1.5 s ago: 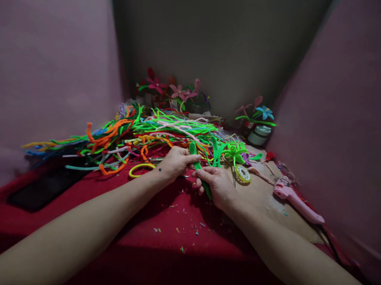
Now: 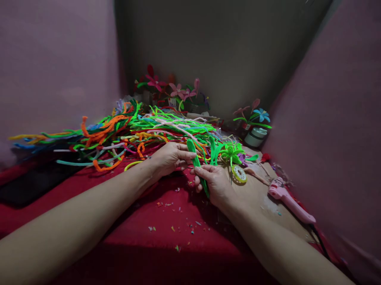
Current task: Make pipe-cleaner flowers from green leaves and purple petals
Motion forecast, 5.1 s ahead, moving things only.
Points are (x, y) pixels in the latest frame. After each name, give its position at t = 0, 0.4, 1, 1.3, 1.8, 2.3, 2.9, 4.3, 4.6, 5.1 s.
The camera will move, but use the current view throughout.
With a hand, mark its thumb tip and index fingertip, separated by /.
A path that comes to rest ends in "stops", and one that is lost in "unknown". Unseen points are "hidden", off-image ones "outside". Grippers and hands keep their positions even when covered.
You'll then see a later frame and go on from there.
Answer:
green pipe-cleaner leaf: (198, 165) (198, 165) (196, 164) (194, 165) (194, 167) (195, 166) (195, 167) (192, 165) (192, 164) (191, 161)
left hand: (197, 157)/(197, 155) (196, 157)/(193, 157) (195, 158)/(192, 159) (191, 160)/(191, 161) (192, 163)/(192, 159) (194, 160)/(192, 161) (193, 154)/(194, 155) (195, 157)/(193, 160) (194, 155)/(187, 162) (192, 152)/(185, 157)
right hand: (194, 168)/(192, 174) (194, 168)/(193, 175) (193, 168)/(191, 176) (191, 171)/(189, 179) (191, 173)/(190, 182) (192, 172)/(191, 181) (192, 171)/(192, 179) stops

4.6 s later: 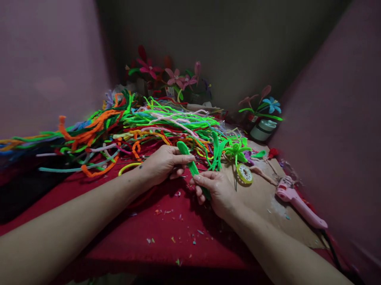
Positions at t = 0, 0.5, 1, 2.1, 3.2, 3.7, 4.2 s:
green pipe-cleaner leaf: (193, 168) (191, 164) (191, 166) (196, 166) (203, 174) (198, 162) (197, 182)
left hand: (196, 158)/(188, 165) (192, 153)/(185, 160) (196, 176)/(200, 176) (190, 166)/(188, 171) (194, 173)/(195, 180) (193, 166)/(192, 171) (190, 176)/(187, 186)
right hand: (194, 176)/(191, 185) (194, 175)/(191, 182) (194, 179)/(197, 189) (214, 155)/(212, 160) (201, 172)/(204, 176) (199, 170)/(196, 177) (198, 179)/(199, 182)

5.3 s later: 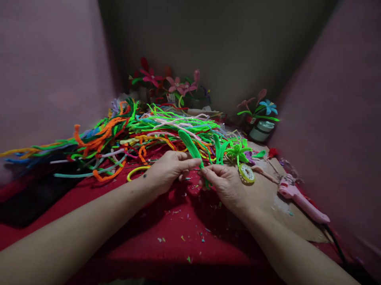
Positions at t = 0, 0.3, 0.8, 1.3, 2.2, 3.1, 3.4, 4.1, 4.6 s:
green pipe-cleaner leaf: (193, 152) (193, 156) (192, 163) (192, 164) (209, 152) (224, 146) (212, 150) (214, 144) (223, 135)
lime pipe-cleaner flower on a stem: (238, 151) (238, 151) (238, 151) (238, 151) (238, 151) (237, 148) (241, 146) (257, 146) (237, 146)
yellow tape roll: (246, 173) (246, 173) (246, 173) (246, 173) (246, 173) hidden hidden (260, 176) (241, 179)
left hand: (202, 161)/(192, 173) (206, 166)/(195, 175) (192, 147)/(180, 157) (189, 144)/(186, 147) (209, 139)/(203, 137) (225, 160)/(223, 162) (222, 165)/(219, 165) (224, 163)/(217, 162) (221, 156)/(219, 159)
right hand: (202, 169)/(200, 181) (199, 172)/(199, 184) (197, 180)/(199, 189) (197, 178)/(200, 190) (211, 166)/(214, 179) (238, 162)/(239, 167) (243, 161)/(245, 166) (251, 155)/(249, 154) (227, 160)/(230, 155)

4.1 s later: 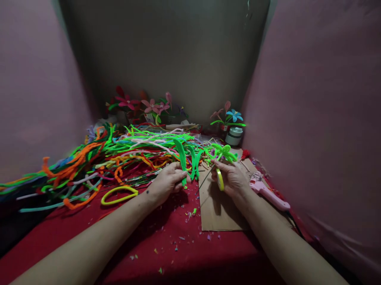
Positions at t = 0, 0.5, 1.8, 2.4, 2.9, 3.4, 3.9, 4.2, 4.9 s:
green pipe-cleaner leaf: (182, 157) (186, 148) (192, 155) (192, 150) (194, 151) (194, 152) (195, 152) (198, 153) (194, 156)
lime pipe-cleaner flower on a stem: (223, 153) (203, 155) (206, 160) (204, 159) (207, 160) (207, 159) (207, 159) (209, 159) (207, 155)
yellow tape roll: (220, 180) (198, 185) (196, 189) (191, 185) (200, 189) stops
left hand: (191, 172)/(187, 173) (187, 167)/(187, 170) (190, 177)/(193, 181) (187, 174)/(189, 175) (189, 174)/(188, 178) (192, 176)/(187, 181) (191, 174)/(188, 177) (189, 177)/(191, 177) (191, 174)/(186, 181)
right hand: (215, 162)/(214, 161) (190, 170)/(194, 164) (191, 172)/(193, 162) (186, 176)/(186, 169) (191, 175)/(195, 174) (192, 177)/(196, 171) (192, 175)/(195, 171) (192, 172)/(197, 171) (191, 179)/(191, 171)

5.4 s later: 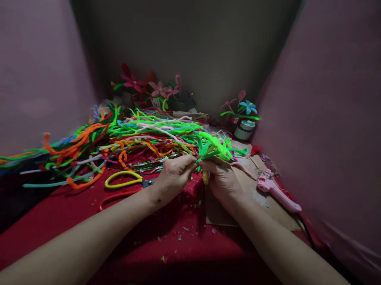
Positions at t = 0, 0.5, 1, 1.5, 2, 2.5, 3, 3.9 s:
green pipe-cleaner leaf: (205, 149) (234, 161) (215, 142) (212, 136) (209, 141) (211, 147) (233, 151) (215, 135)
lime pipe-cleaner flower on a stem: (218, 146) (221, 148) (225, 150) (227, 149) (222, 148) (222, 142) (219, 142) (232, 149)
yellow tape roll: (206, 177) (208, 182) (208, 178) (211, 177) (211, 176) (214, 176) (210, 180) (216, 181)
left hand: (198, 165)/(195, 174) (203, 174)/(198, 183) (202, 170)/(199, 178) (203, 172)/(203, 176) (199, 164)/(196, 172) (202, 167)/(201, 176) (202, 166)/(201, 176) (205, 173)/(203, 186)
right hand: (201, 164)/(203, 161) (203, 170)/(206, 163) (201, 166)/(202, 164) (205, 165)/(206, 162) (201, 165)/(206, 161) (205, 165)/(207, 167) (204, 164)/(200, 161) (207, 170)/(205, 164)

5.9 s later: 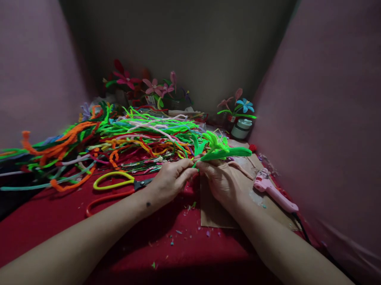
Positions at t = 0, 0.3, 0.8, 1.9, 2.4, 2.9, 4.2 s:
green pipe-cleaner leaf: (225, 153) (209, 135) (207, 138) (198, 138) (210, 142) (205, 148) (200, 132)
lime pipe-cleaner flower on a stem: (216, 142) (220, 144) (219, 149) (209, 134) (199, 131) (207, 139) (212, 146)
left hand: (197, 171)/(194, 179) (197, 169)/(194, 179) (196, 170)/(197, 172) (186, 155)/(184, 164) (185, 164)/(184, 171) (184, 163)/(186, 170) (185, 161)/(187, 164)
right hand: (200, 162)/(196, 163) (199, 167)/(197, 167) (199, 166)/(202, 167) (186, 149)/(183, 154) (185, 155)/(183, 163) (186, 159)/(183, 162) (186, 159)/(179, 158)

